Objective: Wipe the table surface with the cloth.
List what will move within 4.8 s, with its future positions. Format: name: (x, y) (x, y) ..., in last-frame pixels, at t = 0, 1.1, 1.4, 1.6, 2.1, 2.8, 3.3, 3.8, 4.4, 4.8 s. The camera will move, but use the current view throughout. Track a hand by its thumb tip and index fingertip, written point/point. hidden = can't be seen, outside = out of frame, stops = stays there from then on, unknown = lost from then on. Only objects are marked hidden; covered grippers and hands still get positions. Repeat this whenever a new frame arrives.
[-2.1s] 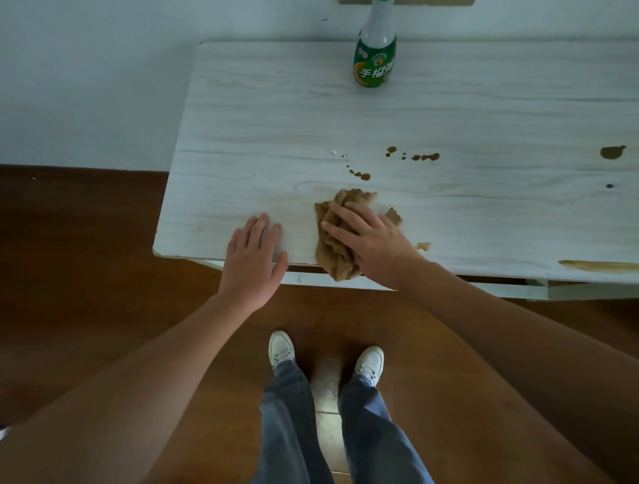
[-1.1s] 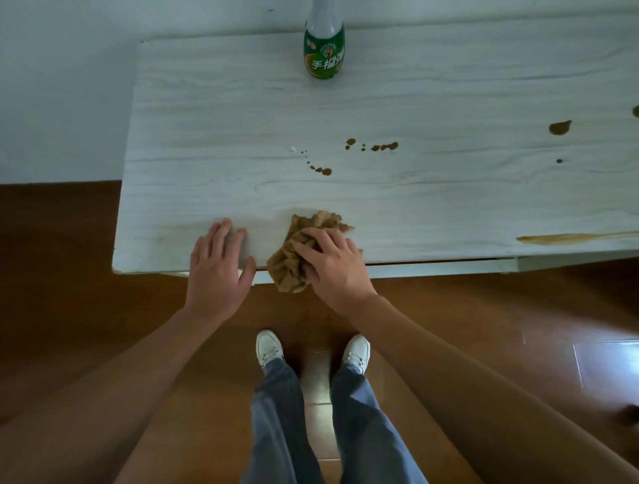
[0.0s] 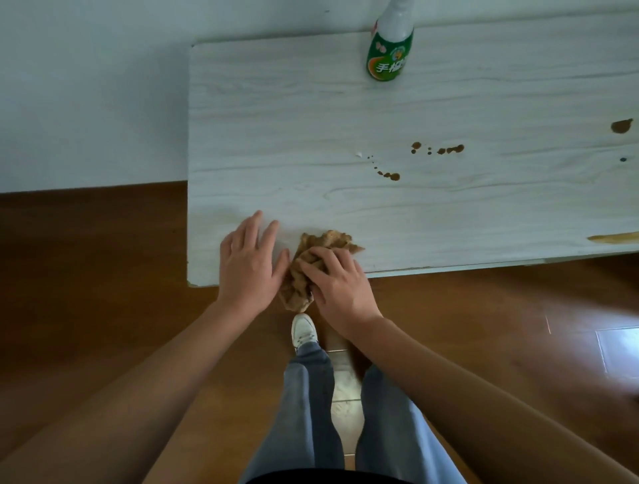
brown cloth: (313, 264) (321, 177) (309, 101) (298, 103) (301, 105) (333, 156) (330, 178) (346, 168) (391, 157) (361, 192)
left hand: (284, 249)/(272, 225) (282, 214)/(267, 196) (279, 199)/(260, 180) (272, 181)/(253, 164) (269, 183)/(251, 163) (270, 184)/(253, 164) (272, 183)/(253, 164) (281, 187)/(267, 166) (297, 200)/(284, 177) (330, 202)/(316, 181)
right hand: (317, 286)/(306, 263) (324, 177)/(311, 163) (312, 91)/(301, 81) (307, 101)/(297, 87) (306, 109)/(297, 101) (345, 163)/(337, 145) (331, 188)/(328, 166) (340, 176)/(346, 155) (383, 170)/(390, 151) (362, 221)/(354, 200)

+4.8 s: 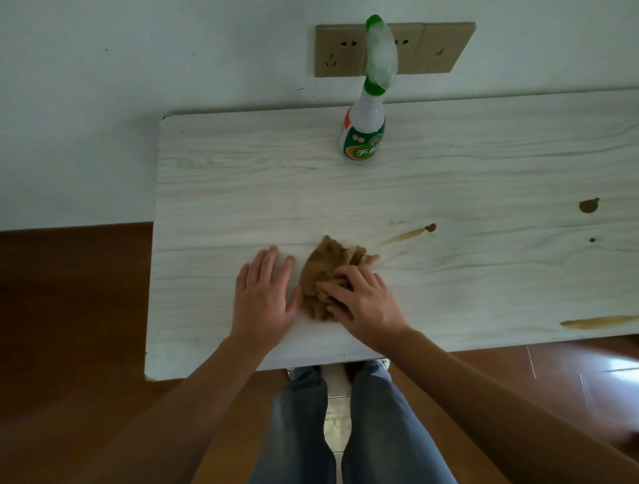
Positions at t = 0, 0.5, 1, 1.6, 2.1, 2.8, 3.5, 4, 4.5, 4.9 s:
brown cloth: (332, 274) (430, 217) (410, 222) (418, 285) (423, 266) (364, 227) (319, 228) (235, 318) (286, 295) (326, 337)
left hand: (299, 286)/(286, 260) (310, 283)/(287, 259) (321, 283)/(290, 257) (321, 286)/(290, 263) (319, 288)/(289, 264) (272, 289)/(251, 262) (212, 299)/(199, 276) (189, 315)/(180, 289) (221, 359)/(204, 326) (223, 357)/(207, 327)
right hand: (332, 306)/(324, 283) (424, 231)/(427, 211) (412, 240)/(404, 224) (423, 303)/(415, 284) (422, 287)/(422, 266) (357, 240)/(361, 219) (317, 239)/(322, 216) (238, 342)/(233, 321) (276, 321)/(287, 289) (324, 359)/(325, 330)

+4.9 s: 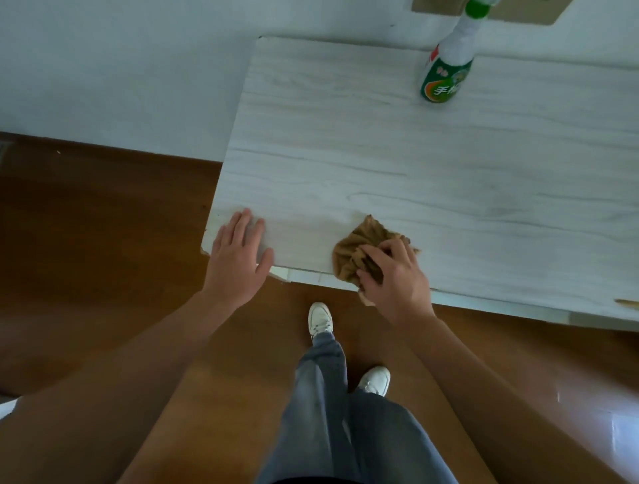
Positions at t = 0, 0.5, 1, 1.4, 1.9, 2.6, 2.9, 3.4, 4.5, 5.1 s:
brown cloth: (366, 254) (376, 258) (368, 256) (408, 257) (459, 158) (471, 140) (471, 140) (471, 140) (332, 145) (348, 103)
white and green spray bottle: (456, 50) (456, 50) (456, 50) (456, 50) (456, 50) (456, 50) (453, 44) (319, 23) (313, 23) (313, 23)
left hand: (271, 248)/(260, 223) (271, 246)/(260, 220) (268, 250)/(258, 224) (270, 247)/(259, 225) (352, 188)/(339, 161) (371, 183)/(355, 170) (355, 185)/(346, 168) (333, 174)/(325, 150) (296, 168)/(287, 150) (316, 168)/(305, 149)
right hand: (361, 272)/(367, 249) (375, 269)/(385, 245) (363, 269)/(375, 248) (407, 261)/(421, 241) (465, 152)/(474, 135) (458, 91)/(479, 70) (428, 67)/(458, 47) (309, 49)/(329, 26) (330, 168)/(332, 141) (350, 132)/(344, 96)

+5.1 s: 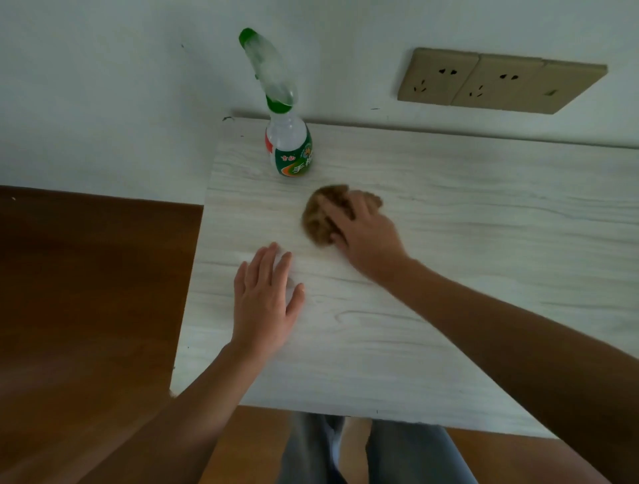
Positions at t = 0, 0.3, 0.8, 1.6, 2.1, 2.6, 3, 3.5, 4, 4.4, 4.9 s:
brown cloth: (332, 213) (355, 207) (468, 165) (527, 161) (406, 155) (378, 144) (430, 240) (483, 169) (476, 191) (450, 197) (505, 154)
left hand: (299, 284)/(285, 256) (304, 281)/(287, 257) (384, 281)/(362, 257) (385, 287)/(363, 259) (382, 285)/(363, 259) (380, 287)/(363, 259) (383, 288)/(363, 260) (382, 288)/(362, 260) (384, 288)/(363, 259) (387, 287)/(365, 259) (397, 284)/(373, 259)
right hand: (335, 235)/(326, 197) (357, 217)/(348, 199) (458, 181)/(457, 165) (514, 174)/(515, 155) (395, 169)/(395, 150) (373, 156)/(372, 137) (424, 252)/(421, 229) (477, 169)/(486, 157) (475, 198)/(474, 181) (447, 210)/(442, 188) (507, 158)/(510, 136)

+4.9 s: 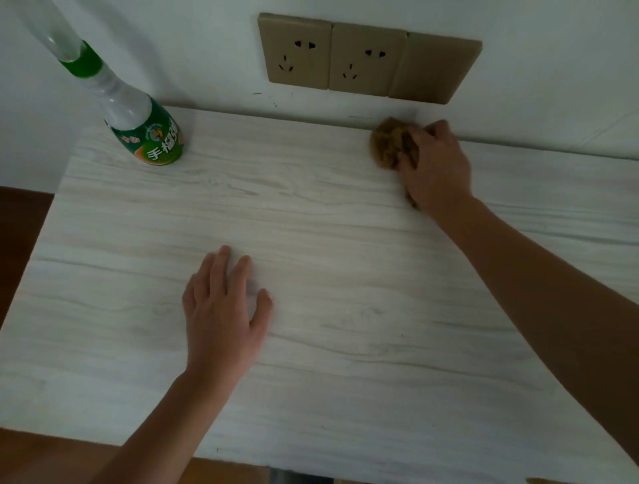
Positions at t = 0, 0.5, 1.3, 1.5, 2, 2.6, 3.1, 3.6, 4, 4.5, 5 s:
brown cloth: (397, 148) (423, 215) (460, 233) (494, 173) (428, 308) (350, 390) (374, 293) (441, 334) (387, 304) (228, 335) (464, 348)
left hand: (261, 293)/(243, 262) (378, 295)/(362, 256) (377, 293)/(362, 255) (378, 293)/(361, 255) (350, 318)/(332, 282) (301, 369)/(287, 324) (297, 368)/(286, 327) (295, 368)/(285, 328) (251, 370)/(243, 332) (176, 368)/(166, 336) (351, 367)/(336, 328)
right hand: (405, 153)/(411, 130) (433, 224)/(427, 199) (468, 246)/(457, 221) (497, 177)/(505, 154) (443, 330)/(427, 298) (363, 413)/(347, 377) (371, 312)/(377, 281) (441, 351)/(448, 315) (386, 321)/(394, 286) (236, 352)/(227, 321) (473, 369)/(467, 329)

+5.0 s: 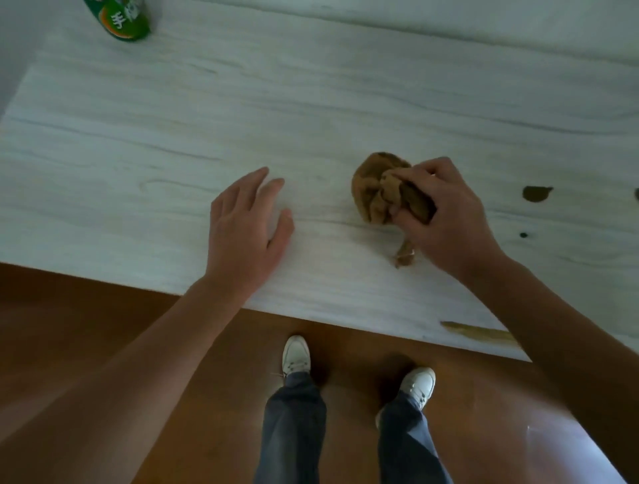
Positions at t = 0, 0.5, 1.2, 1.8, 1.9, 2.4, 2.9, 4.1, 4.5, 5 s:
brown cloth: (387, 192) (592, 174) (507, 218) (514, 100) (487, 133) (581, 140) (521, 277) (518, 229) (550, 153) (461, 148)
left hand: (284, 208)/(276, 181) (441, 237)/(427, 210) (438, 235)/(426, 207) (435, 234)/(423, 208) (435, 235)/(424, 208) (434, 235)/(423, 208) (435, 235)/(425, 207) (434, 236)/(424, 209) (437, 234)/(424, 208) (413, 198)/(401, 172)
right hand: (394, 211)/(391, 174) (597, 188)/(606, 154) (510, 238)/(502, 209) (513, 105)/(523, 83) (488, 147)/(490, 121) (584, 145)/(594, 122) (538, 296)/(521, 268) (522, 248)/(519, 218) (552, 160)/(562, 137) (465, 162)/(463, 137)

